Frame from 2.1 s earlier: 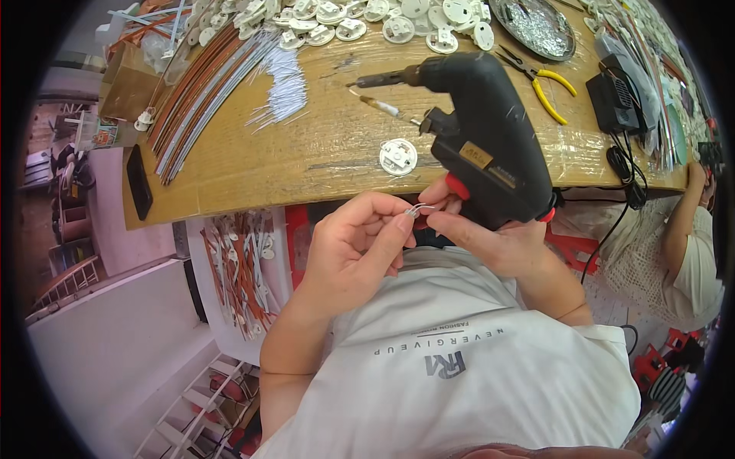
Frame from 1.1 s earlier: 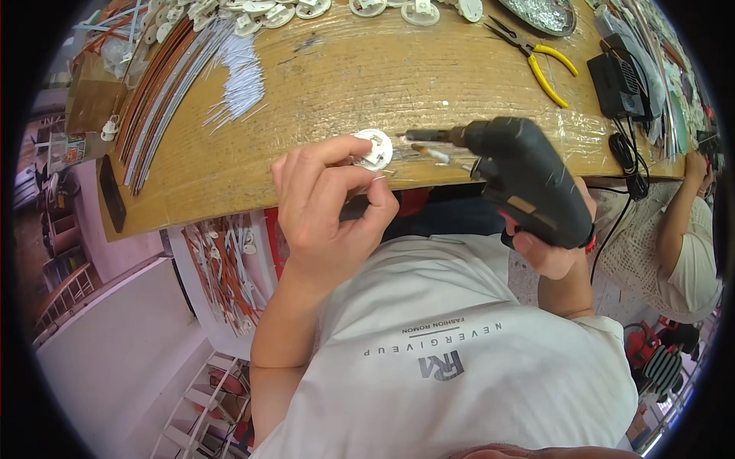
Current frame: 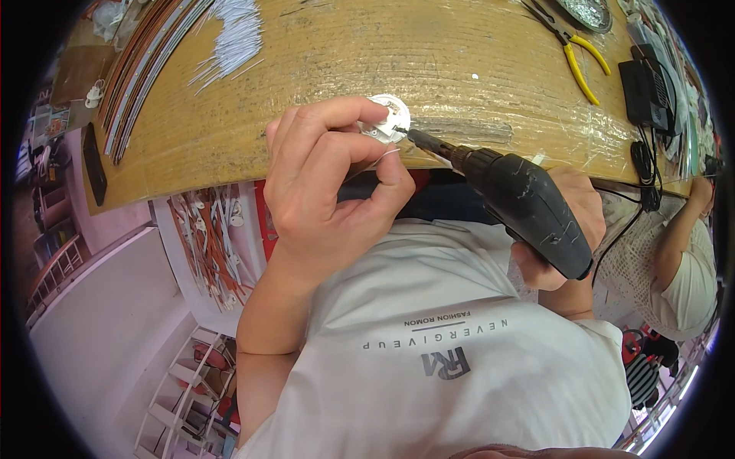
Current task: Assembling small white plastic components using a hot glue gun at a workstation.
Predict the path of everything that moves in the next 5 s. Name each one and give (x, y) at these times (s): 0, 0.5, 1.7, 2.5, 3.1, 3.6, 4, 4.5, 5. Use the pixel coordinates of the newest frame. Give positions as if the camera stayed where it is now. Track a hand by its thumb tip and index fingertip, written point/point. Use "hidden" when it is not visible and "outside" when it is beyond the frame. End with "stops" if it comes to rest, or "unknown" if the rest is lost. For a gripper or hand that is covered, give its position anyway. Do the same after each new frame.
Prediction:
black soldering gun: (528, 207) (526, 206) (543, 201) (570, 178) (524, 108) (492, 66) (540, 57) (543, 77) (538, 80)
thin LED strip with wire leads: (365, 169) (364, 168) (368, 166) (358, 169) (351, 173) (345, 176) (349, 199) (354, 231) (361, 236)
left hand: (381, 149)/(377, 150) (380, 148)/(376, 148) (384, 151)/(380, 150) (379, 159)/(374, 154) (375, 159)/(373, 147) (376, 153)/(369, 145) (362, 131)/(361, 127) (364, 122)/(364, 117) (366, 123)/(367, 118)
right hand: (519, 244)/(526, 216) (518, 242)/(528, 218) (527, 232)/(531, 208) (535, 231)/(536, 192) (484, 227)/(425, 141) (458, 164)/(433, 114) (506, 140)/(465, 100) (490, 156)/(491, 109) (494, 160)/(488, 116)

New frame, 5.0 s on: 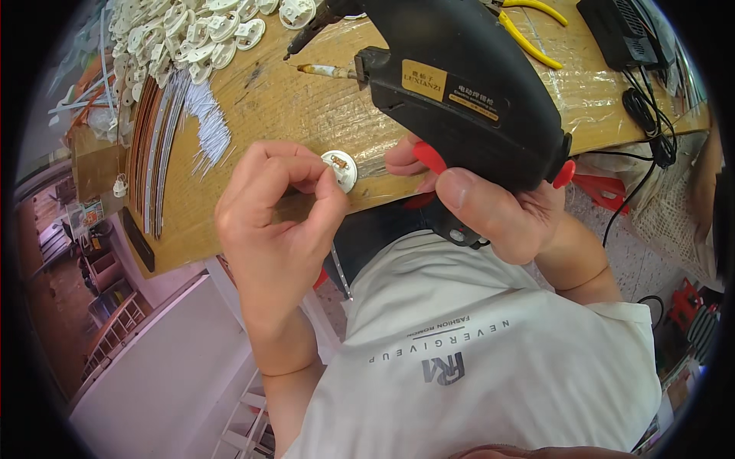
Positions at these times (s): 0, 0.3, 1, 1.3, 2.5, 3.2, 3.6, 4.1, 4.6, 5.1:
black soldering gun: (459, 80) (463, 97) (482, 149) (478, 150) (491, 137) (504, 121) (523, 133) (496, 139) (598, 34) (545, 4)
round white plastic base: (336, 172) (337, 173) (340, 170) (340, 170) (339, 171) (351, 178) (348, 224) (356, 248) (272, 279) hidden
thin LED strip with wire leads: (341, 273) (341, 273) (342, 274) (341, 274) (341, 275) (341, 283) (339, 280) (328, 262) hidden hidden
left hand: (326, 177)/(321, 175) (326, 178)/(322, 175) (329, 180)/(330, 173) (327, 178)/(328, 172) (328, 178)/(329, 175) (364, 197)/(333, 167) (360, 257)/(328, 174) (372, 270)/(356, 201) (284, 297)/(265, 260) (277, 234)/(266, 236)
right hand: (433, 185)/(416, 142) (453, 214)/(442, 163) (493, 233)/(475, 197) (487, 236)/(464, 184) (499, 231)/(474, 201) (501, 219)/(472, 182) (520, 282)/(411, 216) (476, 308)/(395, 227) (605, 129)/(506, 66) (553, 81)/(484, 55)

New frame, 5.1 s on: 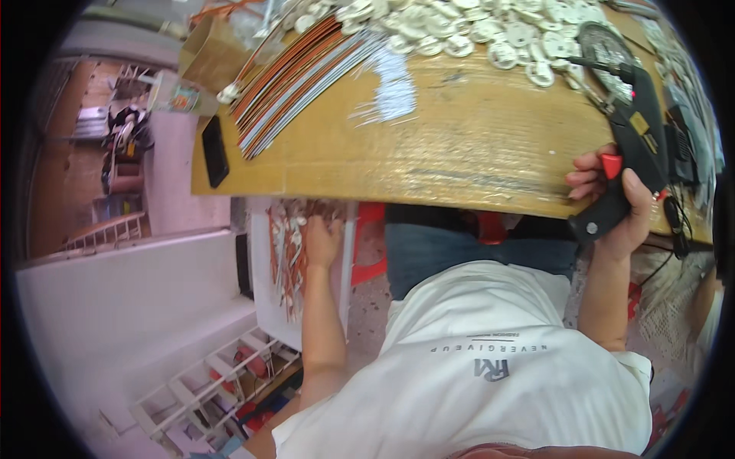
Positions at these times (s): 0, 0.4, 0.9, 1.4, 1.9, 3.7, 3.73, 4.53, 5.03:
black soldering gun: (641, 129) (640, 128) (632, 131) (634, 136) (634, 133) (589, 186) stops
round white plastic base: hidden hidden hidden (466, 117) (473, 157) (483, 167) stops
left hand: (340, 220)/(327, 217) (380, 240)/(378, 226) (410, 38)/(407, 32) (446, 109)/(445, 111) (450, 160)/(467, 141) (459, 163)/(461, 158) stops
right hand: (632, 173)/(598, 145) (629, 169)/(597, 143) (621, 170)/(593, 145) (623, 175)/(592, 149) (621, 174)/(591, 147) (577, 249)/(577, 183) (574, 251)/(574, 184) (578, 248)/(573, 194) (575, 249)/(577, 184)

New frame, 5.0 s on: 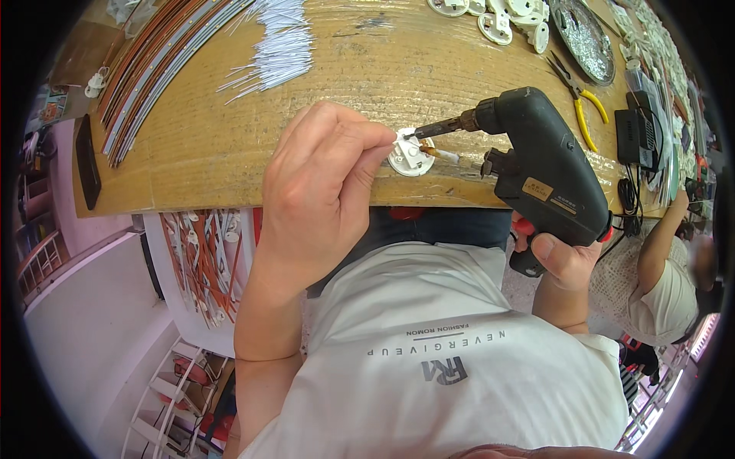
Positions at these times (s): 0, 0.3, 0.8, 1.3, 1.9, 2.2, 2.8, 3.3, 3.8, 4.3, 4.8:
black soldering gun: (551, 166) (561, 166) (558, 167) (561, 165) (552, 165) (554, 165) (560, 161) (552, 162) (551, 163) (561, 155) (563, 152)
right hand: (531, 249)/(531, 167) (541, 242)/(529, 187) (542, 237)/(536, 169) (541, 240)/(536, 175) (535, 240)/(538, 159) (532, 243)/(531, 168) (545, 235)/(537, 172) (537, 238)/(539, 161) (534, 244)/(536, 162) (547, 231)/(543, 163) (553, 227)/(540, 173)

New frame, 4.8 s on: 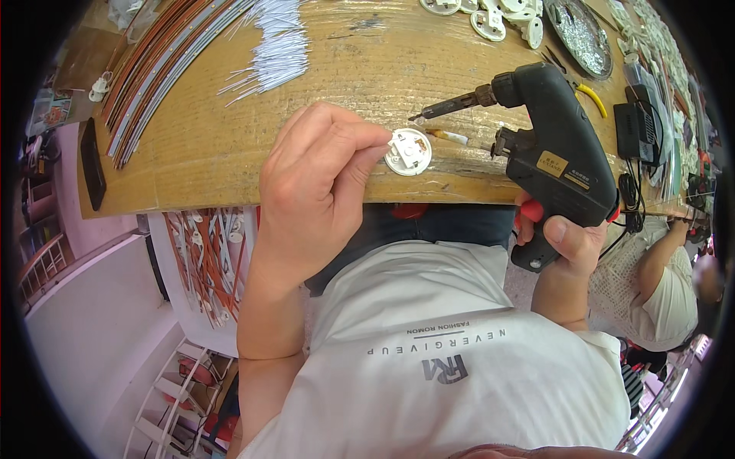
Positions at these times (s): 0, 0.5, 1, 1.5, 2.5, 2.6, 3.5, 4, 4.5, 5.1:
black soldering gun: (560, 147) (563, 143) (575, 140) (494, 99) (573, 133) (573, 133) (532, 173) stops
short white wire: (397, 138) (375, 147) (407, 137) (397, 136) hidden hidden hidden hidden hidden hidden
left hand: (380, 147)/(379, 138) (362, 160)/(358, 153) (399, 147)/(396, 136) (389, 145)/(386, 138) (384, 146)/(380, 144) (383, 146)/(380, 144) (389, 149)/(388, 143) stops
right hand: (551, 222)/(538, 168) (553, 218)/(535, 176) (558, 220)/(523, 170) (476, 189)/(432, 122) (555, 207)/(514, 154) (555, 208)/(513, 155) (524, 251)/(507, 187) (522, 247)/(508, 201) (521, 244)/(512, 212) (524, 246)/(514, 216)

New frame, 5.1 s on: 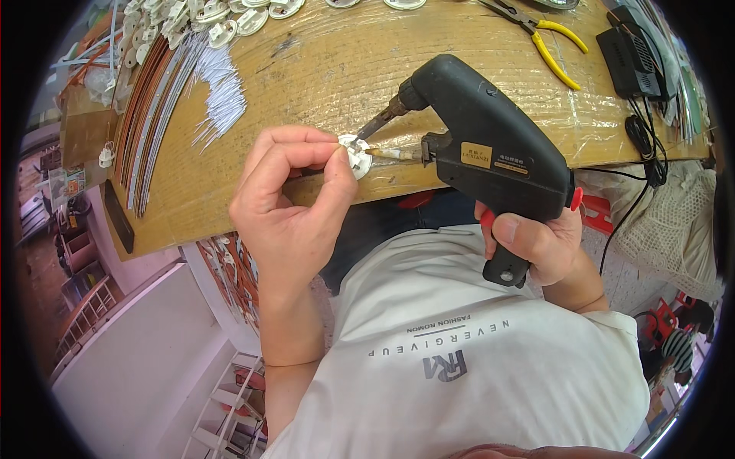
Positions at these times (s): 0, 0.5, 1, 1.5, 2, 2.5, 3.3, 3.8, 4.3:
black soldering gun: (495, 140) (537, 124) (526, 95) (518, 95) (483, 77) (457, 76) (513, 48) (510, 51) (547, 55)
thin LED strip with wire leads: hidden hidden hidden hidden hidden hidden (189, 73) (177, 78) (330, 192)
left hand: (340, 157)/(334, 153) (339, 156)/(334, 148) (341, 153)/(336, 148) (338, 148)/(331, 144) (335, 139)/(323, 126) (330, 142)/(329, 127) (176, 105)/(170, 106) (163, 107)/(159, 106) (301, 226)/(297, 204)
right hand: (503, 227)/(485, 194) (530, 225)/(488, 174) (514, 205)/(476, 145) (505, 196)/(474, 155) (469, 176)/(414, 139) (453, 164)/(410, 125) (502, 116)/(465, 89) (498, 120)/(462, 93) (484, 141)/(468, 81)

